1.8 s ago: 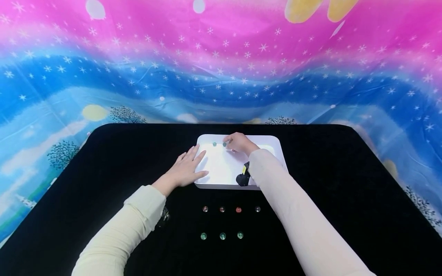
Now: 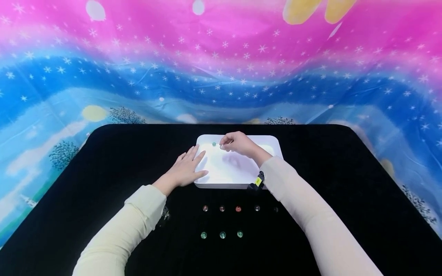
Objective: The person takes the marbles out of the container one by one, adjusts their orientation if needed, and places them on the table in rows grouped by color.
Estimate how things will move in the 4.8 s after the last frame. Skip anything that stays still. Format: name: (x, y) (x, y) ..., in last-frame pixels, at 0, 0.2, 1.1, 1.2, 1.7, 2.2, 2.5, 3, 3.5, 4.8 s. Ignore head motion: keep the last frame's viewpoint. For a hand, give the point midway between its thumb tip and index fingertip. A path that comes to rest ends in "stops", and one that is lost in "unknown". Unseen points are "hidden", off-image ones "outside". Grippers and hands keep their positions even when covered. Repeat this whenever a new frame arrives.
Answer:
blue-green glass marble: (222, 146) (223, 147) (236, 161) (237, 164) (246, 174) (252, 185) (255, 192) (258, 207) (259, 220) (260, 231)
right hand: (223, 146) (224, 147) (237, 161) (239, 163) (247, 172) (254, 185) (257, 192) (261, 207) (261, 221) (261, 232)

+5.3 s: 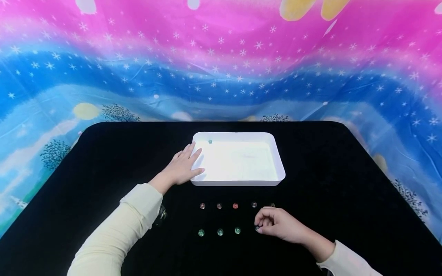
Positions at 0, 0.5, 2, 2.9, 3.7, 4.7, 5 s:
right hand: (258, 230) (261, 225) (254, 179) (246, 149) (234, 136) (223, 132) (220, 135)

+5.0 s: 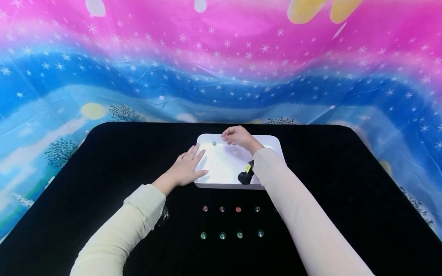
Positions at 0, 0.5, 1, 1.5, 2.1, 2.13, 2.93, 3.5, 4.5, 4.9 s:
green glass marble: (214, 143) (214, 143) (214, 143) (214, 143) (216, 143) (216, 143) (222, 145) (225, 145) (237, 159) (242, 168)
right hand: (224, 138) (220, 143) (217, 144) (216, 144) (218, 148) (219, 148) (223, 145) (225, 145) (237, 160) (243, 169)

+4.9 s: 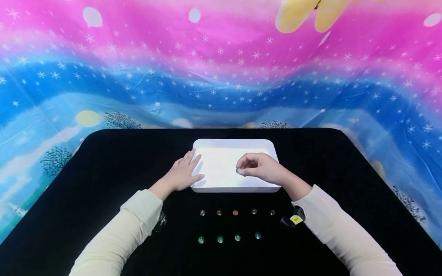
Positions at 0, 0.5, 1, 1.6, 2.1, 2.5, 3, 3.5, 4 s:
green glass marble: (238, 170) (248, 180) (256, 190) (262, 200) (270, 212) (273, 223) (275, 230) (276, 232) hidden
right hand: (239, 171) (250, 181) (257, 191) (265, 202) (272, 214) (275, 224) (278, 233) (278, 235) unknown

